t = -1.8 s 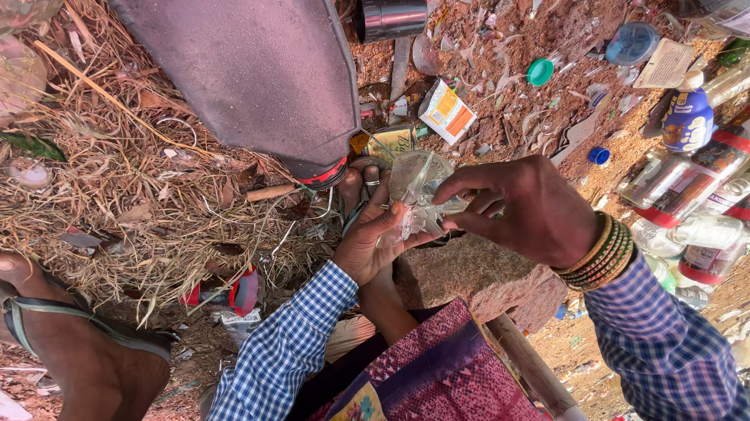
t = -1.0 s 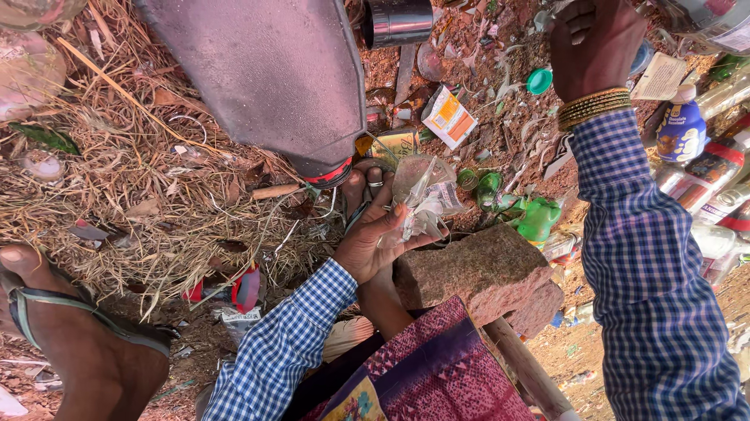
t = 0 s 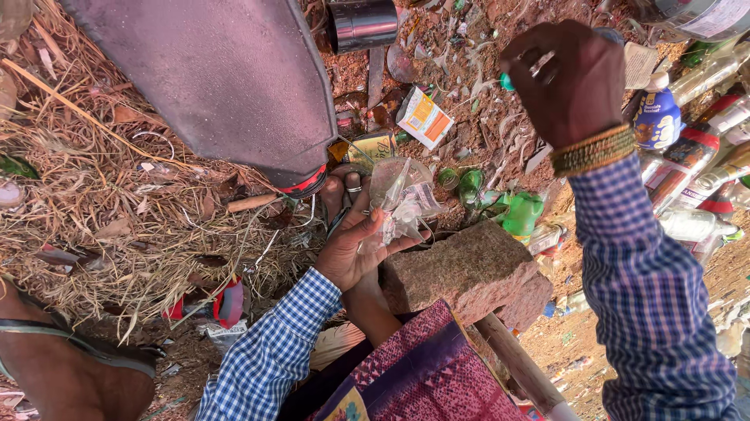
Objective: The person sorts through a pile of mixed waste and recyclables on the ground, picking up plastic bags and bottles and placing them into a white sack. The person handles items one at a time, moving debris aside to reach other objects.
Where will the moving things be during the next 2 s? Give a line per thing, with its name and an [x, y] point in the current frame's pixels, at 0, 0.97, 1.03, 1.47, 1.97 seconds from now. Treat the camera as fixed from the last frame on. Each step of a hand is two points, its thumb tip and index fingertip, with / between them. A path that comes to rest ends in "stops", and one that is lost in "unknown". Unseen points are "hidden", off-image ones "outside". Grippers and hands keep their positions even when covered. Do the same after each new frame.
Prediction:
right hand: [511, 52]/[509, 60] [559, 12]/[564, 13] [561, 11]/[565, 13] [604, 28]/[601, 41] [566, 22]/[565, 36]

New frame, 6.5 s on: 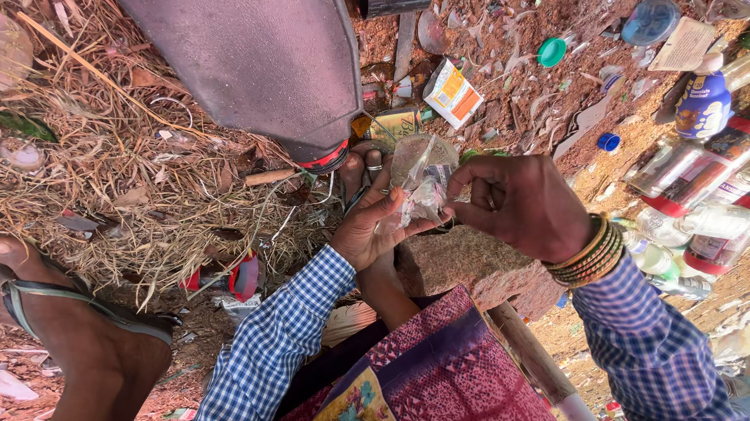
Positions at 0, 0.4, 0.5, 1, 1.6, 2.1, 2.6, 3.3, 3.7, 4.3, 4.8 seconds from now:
rounded clear glass shard: [431, 32] [431, 32] [431, 32] [431, 32] [431, 32] [431, 32] [431, 32] [431, 32] [431, 32] [431, 32] [426, 51]
right hand: [459, 204]/[459, 195] [565, 45]/[568, 42] unknown

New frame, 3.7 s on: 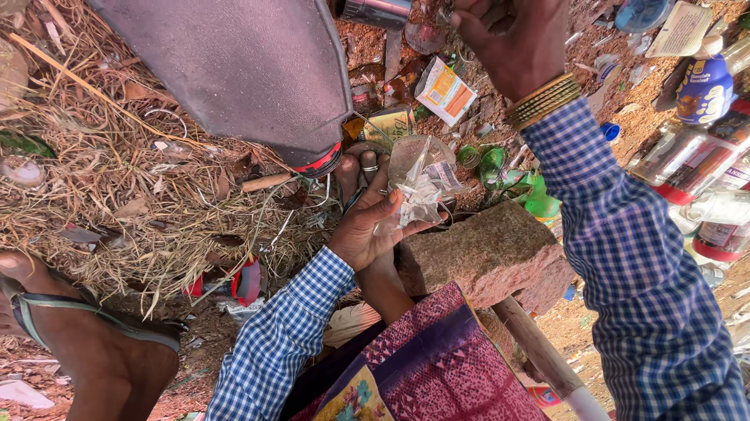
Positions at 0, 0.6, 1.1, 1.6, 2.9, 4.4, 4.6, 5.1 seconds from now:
right hand: [459, 16]/[471, 5] [463, 9]/[464, 6] [437, 31]/[431, 34] [455, 43]/[452, 48] [526, 38]/[523, 38] [477, 188]/[482, 185] [462, 239]/[436, 221] [475, 20]/[476, 15]

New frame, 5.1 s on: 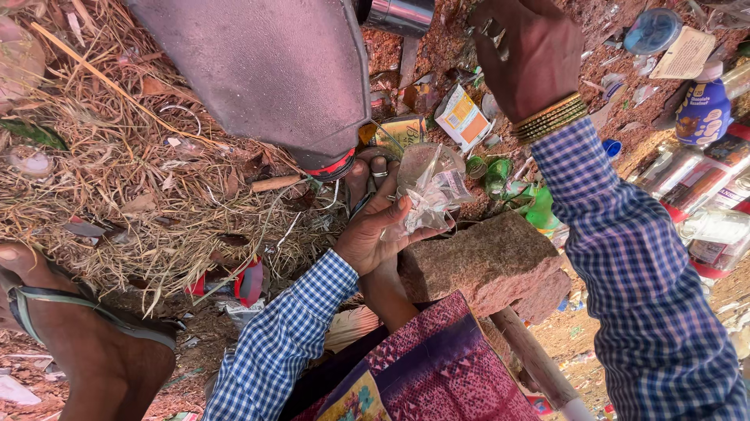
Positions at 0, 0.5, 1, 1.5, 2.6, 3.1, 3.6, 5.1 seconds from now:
bunch of clear broken glass pieces: [429, 188] [427, 189] [404, 193] [395, 191] [379, 188] stops
left hand: [404, 203]/[411, 162] [401, 202]/[410, 163] [383, 200]/[394, 162] [371, 198]/[382, 161] [359, 196]/[372, 159] stops
right hand: [486, 33]/[488, 28] [487, 53]/[486, 47] [455, 200]/[459, 190] [591, 104]/[584, 96] [565, 56]/[576, 61] [444, 181]/[454, 176] [593, 62]/[611, 63] [617, 96]/[616, 95]

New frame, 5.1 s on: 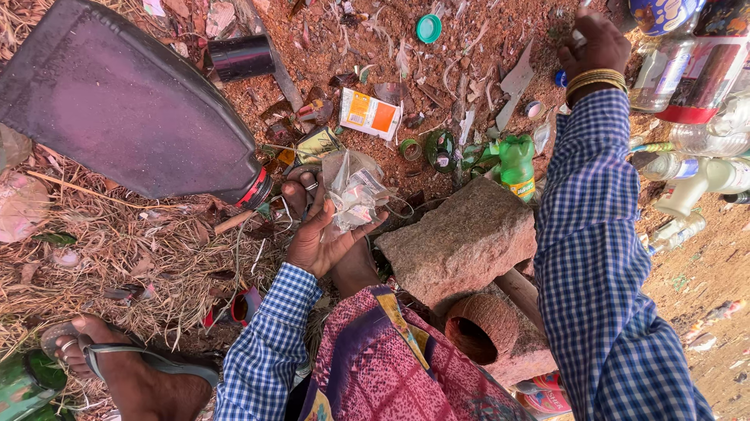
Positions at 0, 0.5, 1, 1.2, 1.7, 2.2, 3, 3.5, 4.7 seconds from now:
bunch of clear broken glass pieces: [353, 192] [353, 191] [356, 190] [356, 191] [356, 193] [356, 192] [354, 194] [359, 195] [368, 187]
left hand: [327, 203]/[345, 171] [328, 202]/[346, 170] [331, 202]/[347, 169] [331, 203]/[345, 169] [331, 204]/[349, 168] [330, 204]/[349, 171] [326, 207]/[351, 175] [331, 205]/[350, 170] [339, 202]/[360, 166]
right hand: [587, 12]/[591, 10] [624, 39]/[619, 40] [583, 44]/[600, 44] [637, 61]/[632, 64] [582, 79]/[585, 84] [576, 82]/[582, 86] [577, 102]/[583, 100] [566, 143]/[565, 131] [546, 127]/[555, 115]

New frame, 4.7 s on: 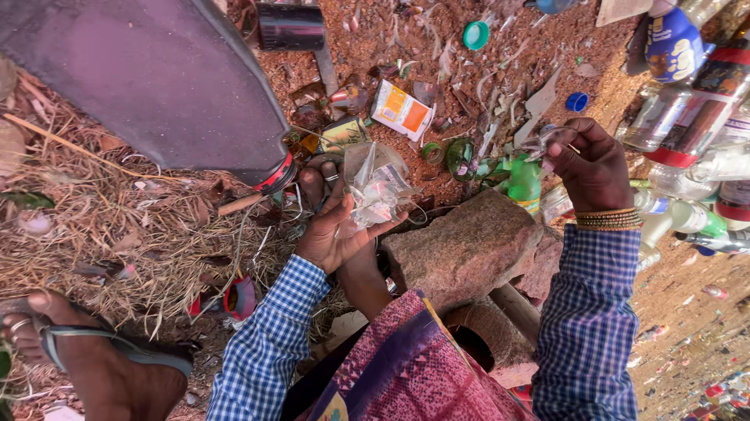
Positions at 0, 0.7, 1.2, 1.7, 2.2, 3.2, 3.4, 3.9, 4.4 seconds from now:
bunch of clear broken glass pieces: [375, 186] [366, 191] [363, 190] [358, 193] [360, 192] [365, 191] [370, 185] stops
green plastic bottle with yellow label: [524, 182] [524, 182] [541, 187] [529, 196] [527, 205] [554, 163] stops
left hand: [347, 197]/[367, 163] [334, 203]/[355, 179] [329, 201]/[356, 179] [325, 204]/[345, 188] [328, 202]/[355, 180] [334, 199]/[359, 169] [341, 196]/[360, 168] [343, 198]/[354, 169] [335, 201]/[358, 170]
right hand: [552, 151]/[562, 141] [511, 154]/[533, 141] [570, 167]/[591, 160] [542, 174]/[552, 168] [522, 179]/[532, 174] [562, 132]/[570, 132] [473, 175]/[480, 168] [493, 155]/[494, 145] [496, 137]/[508, 120]

